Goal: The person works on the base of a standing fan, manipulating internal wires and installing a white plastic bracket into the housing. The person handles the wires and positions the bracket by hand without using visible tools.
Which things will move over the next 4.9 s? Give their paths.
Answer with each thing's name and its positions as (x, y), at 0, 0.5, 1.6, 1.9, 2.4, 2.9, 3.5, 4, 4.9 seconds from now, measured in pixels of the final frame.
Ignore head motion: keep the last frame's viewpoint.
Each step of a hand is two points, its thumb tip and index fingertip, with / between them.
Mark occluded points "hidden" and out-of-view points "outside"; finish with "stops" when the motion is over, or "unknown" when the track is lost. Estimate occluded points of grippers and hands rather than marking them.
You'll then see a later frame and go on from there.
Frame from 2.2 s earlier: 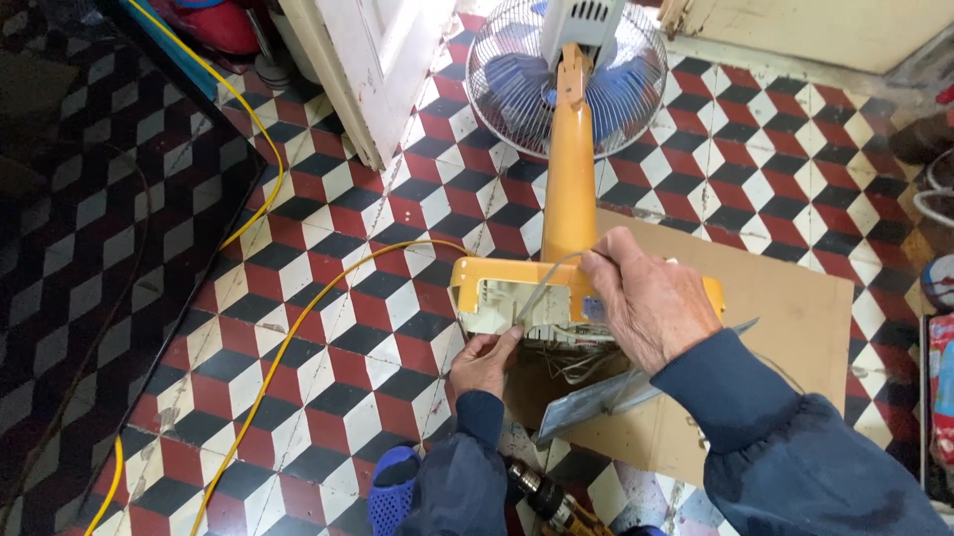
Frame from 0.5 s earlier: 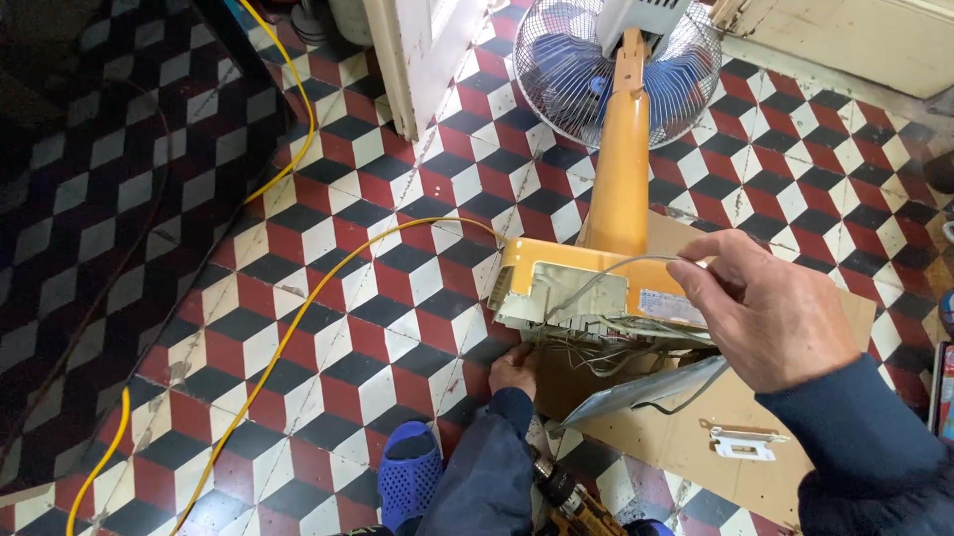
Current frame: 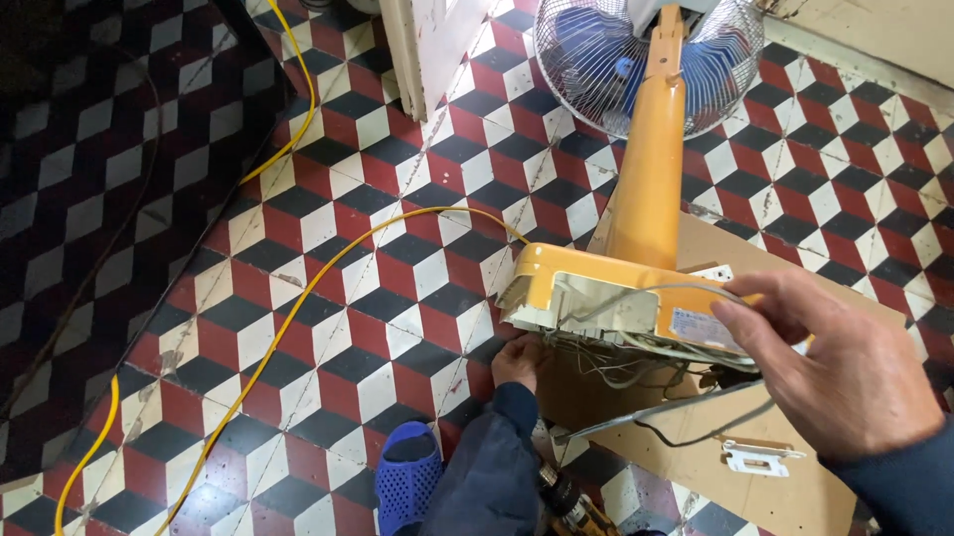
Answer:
grey fan power cord: (701, 289) (716, 296) (722, 299) (725, 302) (732, 312) (731, 295) (713, 284) (735, 310) (733, 378)
left hand: (537, 340)/(539, 336) (565, 362)/(568, 357) (565, 347)/(565, 345) (556, 341)/(560, 339) (559, 338)/(558, 337) (560, 337)/(558, 333) (564, 339)/(562, 326) (568, 344)/(569, 335) (477, 357)/(479, 353)
right hand: (725, 313)/(730, 300) (730, 343)/(742, 308) (745, 351)/(752, 312) (745, 351)/(753, 316) (748, 356)/(746, 314) (740, 328)/(738, 301) (748, 331)/(754, 274) (733, 354)/(747, 277) outside

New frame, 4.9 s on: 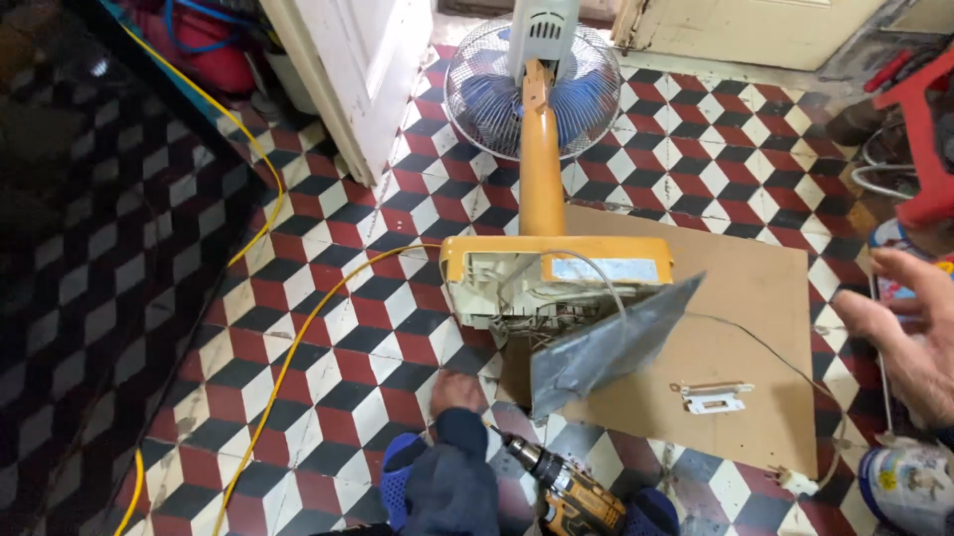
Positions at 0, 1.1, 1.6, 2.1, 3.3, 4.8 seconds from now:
white plastic slotted bracket: (713, 398) (713, 398) (771, 392) outside (455, 209) (457, 260)
left hand: (448, 372)/(450, 369) (548, 444)/(566, 478) (631, 442)/(637, 454) unknown
right hand: (839, 301)/(871, 252) (738, 406)/(726, 419) (801, 395)/(785, 408) outside (667, 261)/(678, 169) (616, 273)/(618, 244)

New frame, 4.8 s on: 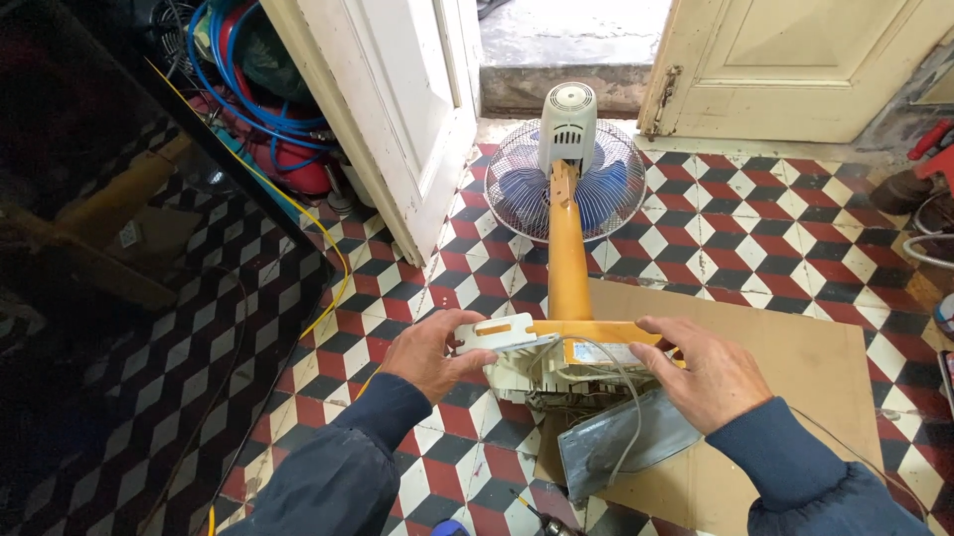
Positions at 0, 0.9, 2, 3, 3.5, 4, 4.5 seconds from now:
white plastic slotted bracket: (498, 335) (504, 339) (486, 334) (509, 387) (531, 383) (529, 359) (528, 351)
left hand: (491, 354)/(478, 318) (492, 356)/(480, 326) (479, 351)/(465, 324) (494, 405)/(481, 392) (527, 406)/(513, 374) (520, 381)/(512, 348) (519, 371)/(514, 339)
right hand: (638, 349)/(641, 322) (637, 348)/(639, 323) (667, 329)/(668, 305) (707, 323)/(710, 303) (705, 329)/(707, 310) (693, 334)/(695, 311) (648, 350)/(648, 321)

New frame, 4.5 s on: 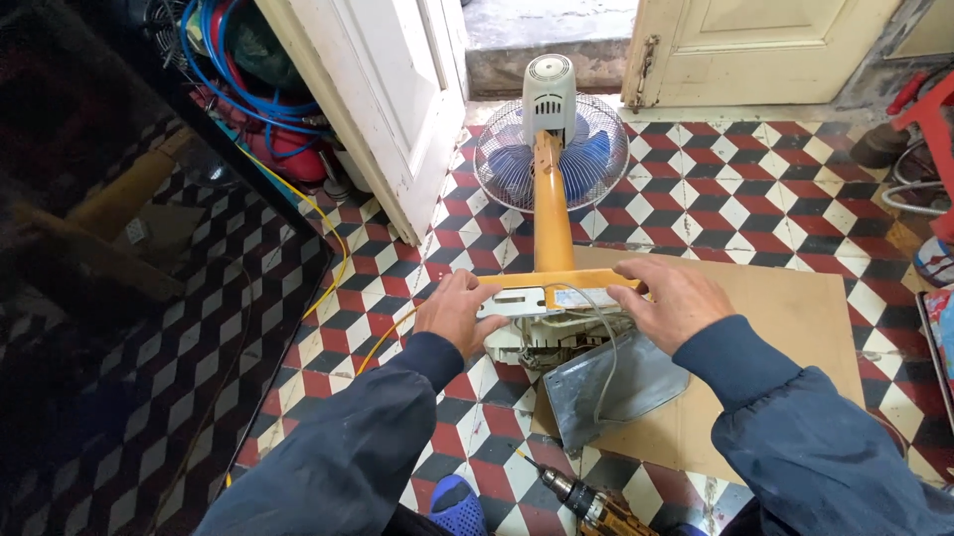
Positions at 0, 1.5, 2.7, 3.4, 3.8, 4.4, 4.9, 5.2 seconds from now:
grey fan power cord: (604, 319) (560, 292) stops
right hand: (617, 287)/(618, 264) (565, 292)/(572, 299) (564, 293)/(567, 296) (564, 294)/(567, 292) (566, 294)/(572, 290) (564, 295)/(570, 296) stops

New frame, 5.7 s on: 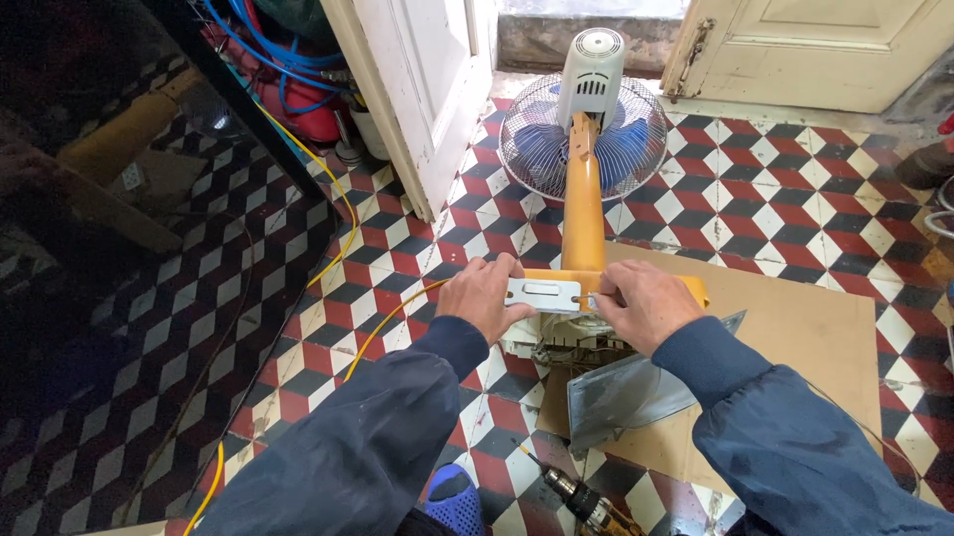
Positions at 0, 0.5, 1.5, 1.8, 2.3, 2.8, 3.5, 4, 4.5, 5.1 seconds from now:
grey fan power cord: (596, 295) (599, 290) (584, 271) (582, 270) (586, 271) (582, 268) (593, 272) (603, 287) stops
right hand: (600, 299)/(611, 306) (602, 293)/(614, 299) (590, 272)/(597, 276) (590, 272)/(595, 274) (587, 276)/(591, 268) (589, 297)/(578, 279) (599, 274)/(591, 272) (609, 288)/(611, 298) (610, 287)/(611, 292) (606, 284)/(601, 287)

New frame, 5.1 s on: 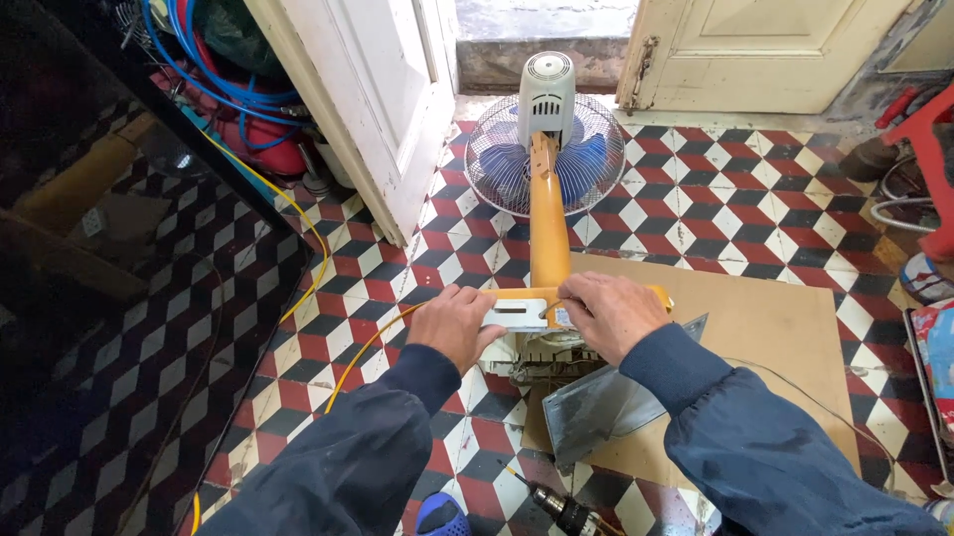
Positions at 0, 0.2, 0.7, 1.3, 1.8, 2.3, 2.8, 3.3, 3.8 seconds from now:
left hand: (501, 330)/(492, 302) (501, 331)/(493, 303) (499, 330)/(490, 283) (487, 333)/(480, 302) (488, 333)/(482, 306) (490, 334)/(488, 305) stops
right hand: (570, 303)/(567, 305) (567, 305)/(560, 305) (557, 310)/(537, 311) (558, 315)/(542, 307) (559, 314)/(543, 306) (555, 313)/(552, 309) (569, 306)/(573, 304) stops

